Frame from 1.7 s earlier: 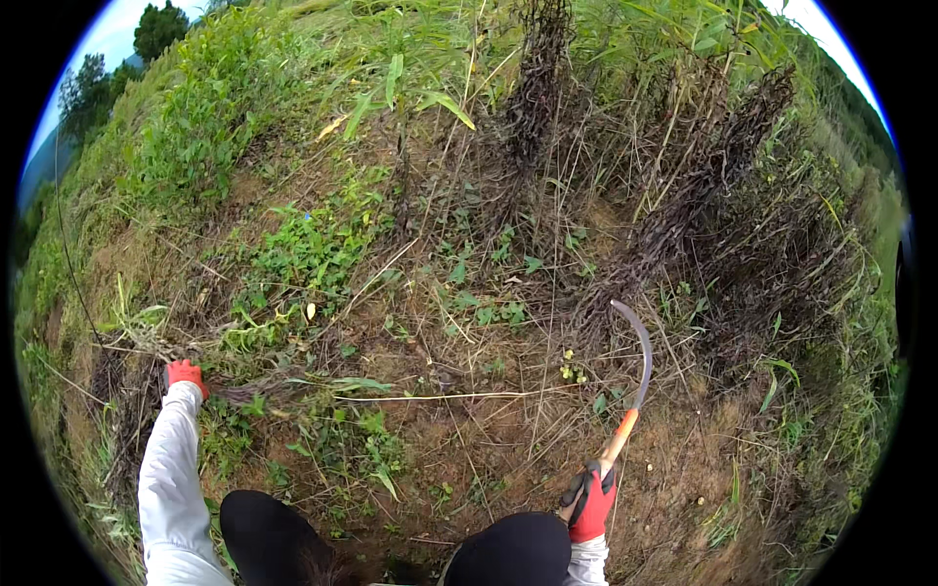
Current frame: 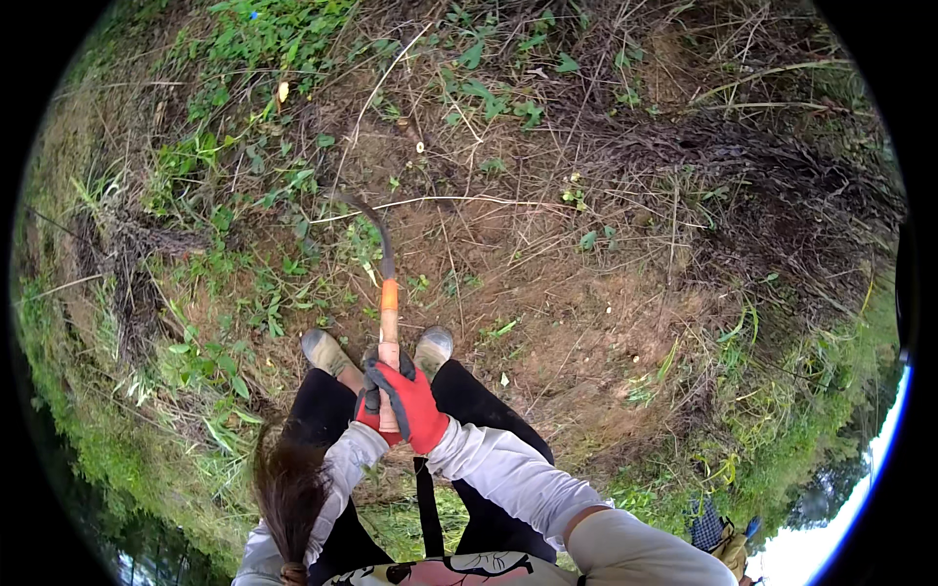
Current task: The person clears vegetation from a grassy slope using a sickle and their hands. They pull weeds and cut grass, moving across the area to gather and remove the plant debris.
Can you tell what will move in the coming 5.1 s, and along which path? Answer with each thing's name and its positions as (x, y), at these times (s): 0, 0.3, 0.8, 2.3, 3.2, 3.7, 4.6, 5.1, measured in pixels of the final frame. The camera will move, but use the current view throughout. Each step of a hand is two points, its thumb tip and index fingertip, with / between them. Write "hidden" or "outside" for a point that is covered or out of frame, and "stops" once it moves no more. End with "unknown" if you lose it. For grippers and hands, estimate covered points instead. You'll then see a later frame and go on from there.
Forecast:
sickle with wooden handle and orange collar: (388, 296) (424, 347) (566, 395) hidden hidden hidden hidden hidden
left hand: (373, 385)/(389, 376) (353, 467)/(331, 438) (191, 461)/(186, 454) (81, 114)/(82, 110) (46, 224)/(52, 234) unknown
right hand: (375, 367)/(370, 364) (403, 405)/(406, 400) (530, 476)/(524, 477) unknown

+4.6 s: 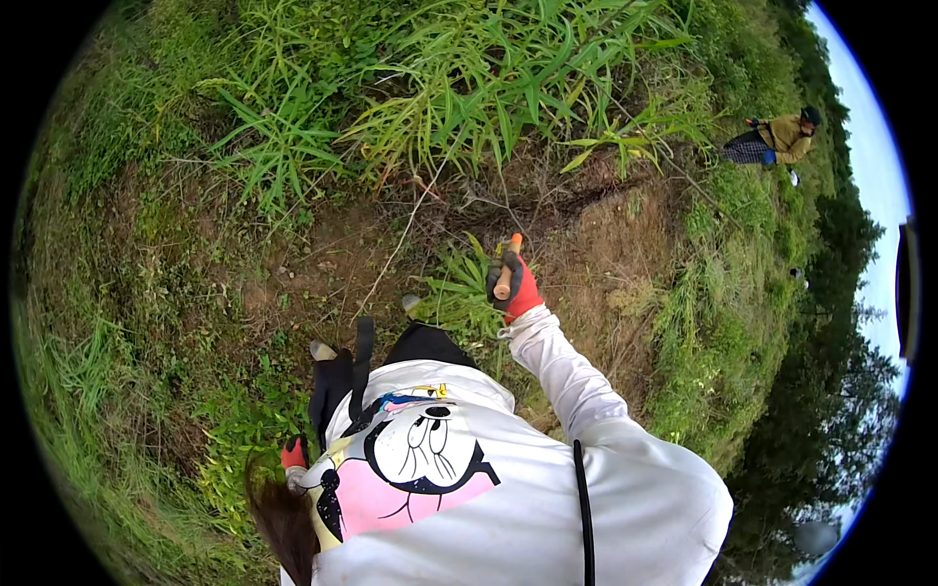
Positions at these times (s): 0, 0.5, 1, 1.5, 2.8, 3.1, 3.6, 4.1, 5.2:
sickle with wooden handle and orange collar: (516, 242) (512, 301) (463, 363) (372, 261) (264, 216) (261, 211) (178, 184) (133, 182) (107, 143)
left hand: (294, 440)/(289, 439) (204, 400)/(207, 397) (218, 434)/(219, 433) (255, 460)/(259, 462) (183, 407)/(188, 415) (160, 381)/(168, 387) (107, 357)/(112, 362) (117, 377)/(122, 379) (54, 272)/(55, 285)
right hand: (505, 251)/(499, 258) (497, 333)/(490, 335) (457, 376)/(454, 391) (375, 295)/(382, 302) (273, 237)/(293, 231) (245, 237)/(271, 224) (177, 209)/(198, 200) (128, 205)/(149, 187) (97, 160)/(109, 165)

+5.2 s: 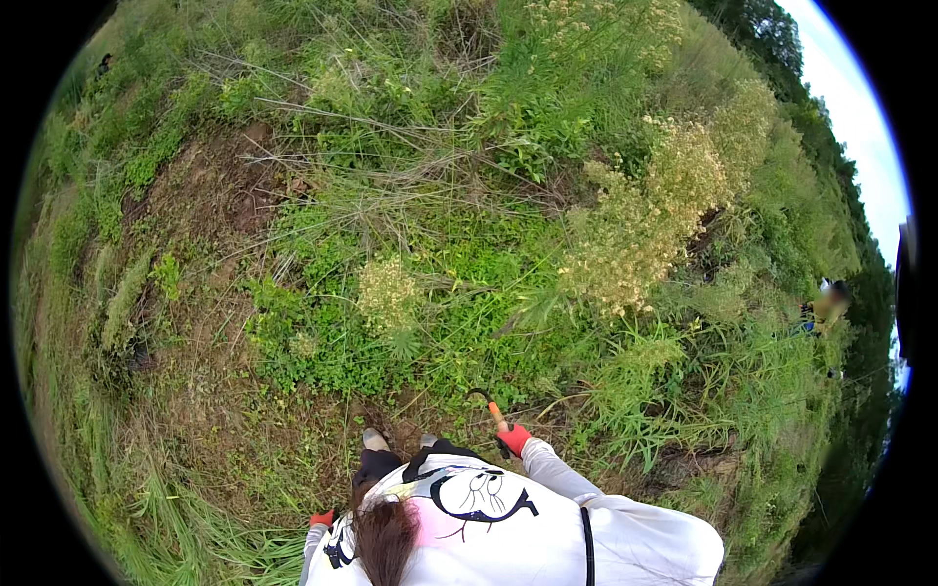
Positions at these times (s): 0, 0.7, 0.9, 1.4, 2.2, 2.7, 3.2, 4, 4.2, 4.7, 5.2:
sickle with wooden handle and orange collar: (492, 409) (585, 350) (563, 328) (551, 360) (670, 252) (621, 317) (694, 281) (505, 82) (453, 108) (432, 226) (478, 248)
large bunch of tall flowering weeds: (619, 252) (619, 252) (647, 274) (480, 224) (571, 158) (554, 183) (503, 219) (359, 223) (346, 221) (353, 270) (362, 246)
left hand: (336, 503)/(321, 509) (366, 368)/(369, 356) (444, 340)/(444, 315) (477, 273)/(474, 280) (577, 243)/(570, 241) (543, 245)/(525, 257) (479, 255)/(472, 259) (396, 263)/(378, 276) (391, 264)/(371, 287) (423, 303)/(413, 323) (375, 251)/(373, 249)
right hand: (494, 431)/(502, 436) (561, 369)/(559, 375) (540, 350)/(540, 355) (547, 393)/(543, 399) (659, 280)/(657, 285) (632, 353)/(629, 356) (696, 313)/(693, 316) (510, 103)/(514, 108) (461, 142)/(471, 138) (458, 269)/(462, 244) (505, 290)/(508, 270)

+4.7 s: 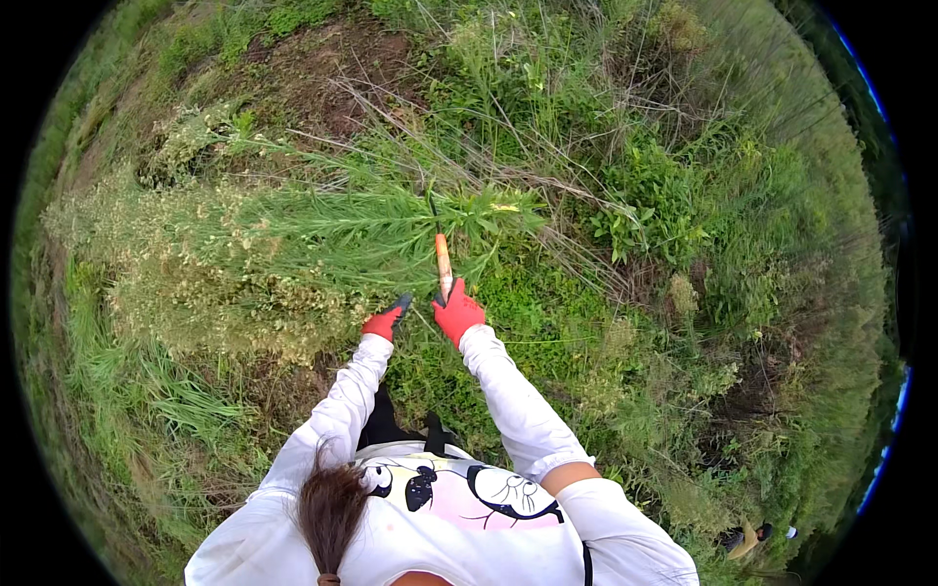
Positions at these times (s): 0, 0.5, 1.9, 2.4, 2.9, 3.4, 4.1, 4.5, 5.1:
sickle with wooden handle and orange collar: (441, 243) (468, 296) (555, 419) (583, 469) (637, 291) (576, 309) (584, 436) (584, 410) (515, 448)
large bunch of tall flowering weeds: (256, 271) (305, 235) (394, 237) (396, 228) (409, 191) (380, 208) (316, 279) (160, 371) (211, 403)
left hand: (396, 304)/(381, 311) (378, 230)/(384, 225) (478, 293)/(485, 295) (483, 290)/(493, 294) (486, 309)/(494, 304) (467, 234)/(462, 239) (396, 312)/(382, 325) (202, 381)/(209, 398) (295, 368)/(288, 363)
right hand: (433, 303)/(460, 280) (456, 357)/(482, 337) (542, 476)/(556, 468) (573, 530)/(580, 516) (606, 354)/(625, 338) (572, 370)/(587, 360) (596, 500)/(604, 482) (574, 472)/(572, 473) (492, 499)/(491, 497)

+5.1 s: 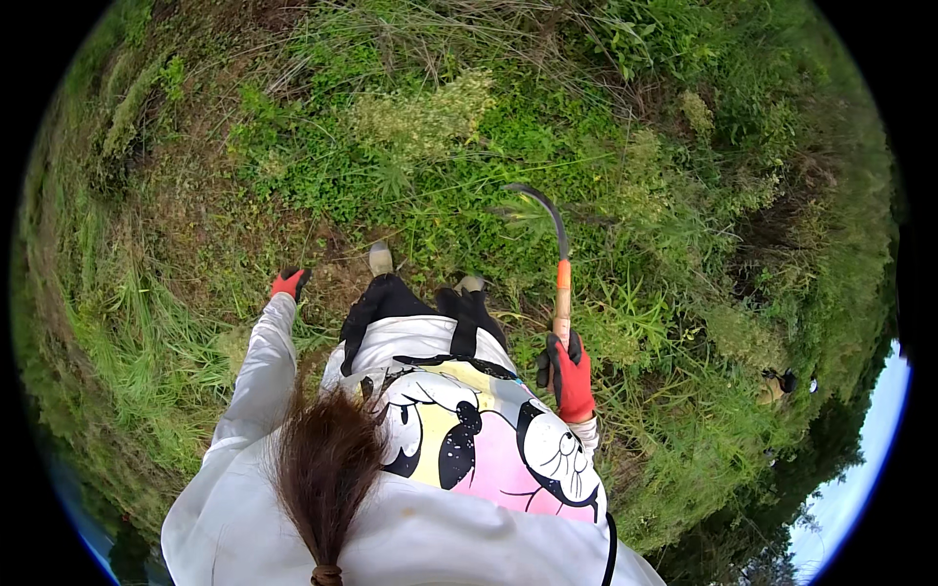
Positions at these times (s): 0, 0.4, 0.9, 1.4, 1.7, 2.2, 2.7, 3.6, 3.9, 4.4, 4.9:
sickle with wooden handle and orange collar: (563, 274) (486, 173) (375, 173) (375, 255) (419, 272) (529, 407) (548, 323) (527, 321) (513, 365) (541, 405) (547, 364)
small bunch of flowering weeds: (418, 129) (323, 157) (296, 143) (351, 221) (348, 166) (432, 229) (502, 279) (499, 217) (495, 245) (356, 202) hidden
left hand: (300, 271)/(292, 270) (349, 219)/(306, 206) (304, 152)/(280, 140) (368, 198)/(362, 181) (368, 194)/(361, 184) (431, 276)/(433, 268) (504, 347)/(506, 311) (519, 263)/(490, 255) (496, 272)/(483, 266) (359, 263)/(342, 244) (264, 428)/(239, 418)
right hand: (553, 339)/(550, 337) (472, 217)/(471, 222) (374, 200)/(377, 224) (361, 270)/(365, 267) (403, 310)/(414, 307) (514, 427)/(505, 430) (534, 339)/(527, 332) (509, 336)/(508, 338) (499, 378)/(490, 382) (525, 428)/(514, 423) (534, 393)/(526, 395)

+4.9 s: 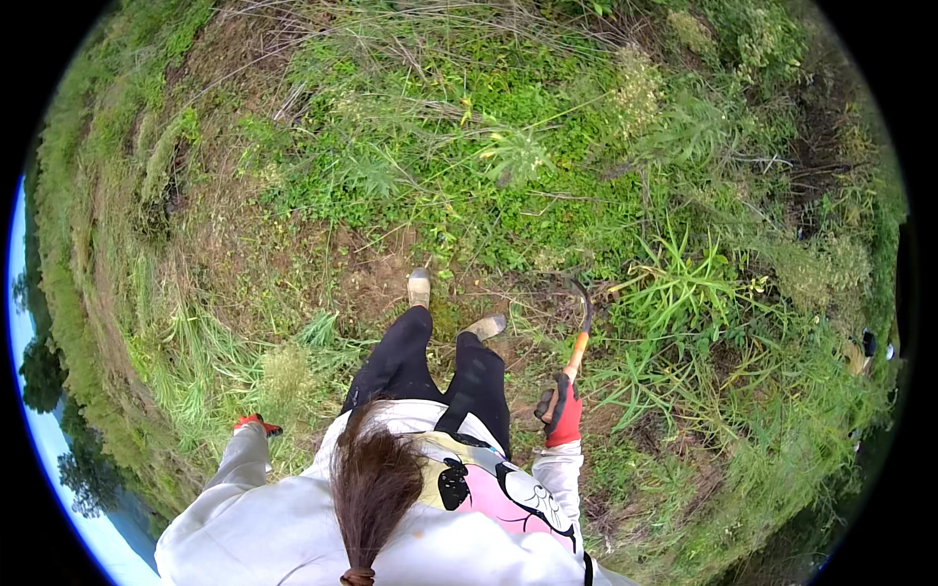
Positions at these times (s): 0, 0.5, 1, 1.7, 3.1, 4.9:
sickle with wooden handle and orange collar: (580, 341) (553, 275) (543, 380) (546, 438) (577, 435) (620, 376)
left hand: (279, 425)/(258, 415) (289, 352)/(285, 351) (311, 265)/(307, 242) (418, 345)/(415, 320) (432, 463)/(437, 446) (454, 493)/(451, 486)
right hand: (566, 379)/(558, 383) (550, 334)/(547, 340) (508, 399)/(503, 400) (530, 444)/(521, 448) (566, 455)/(565, 458) (613, 385)/(602, 393)

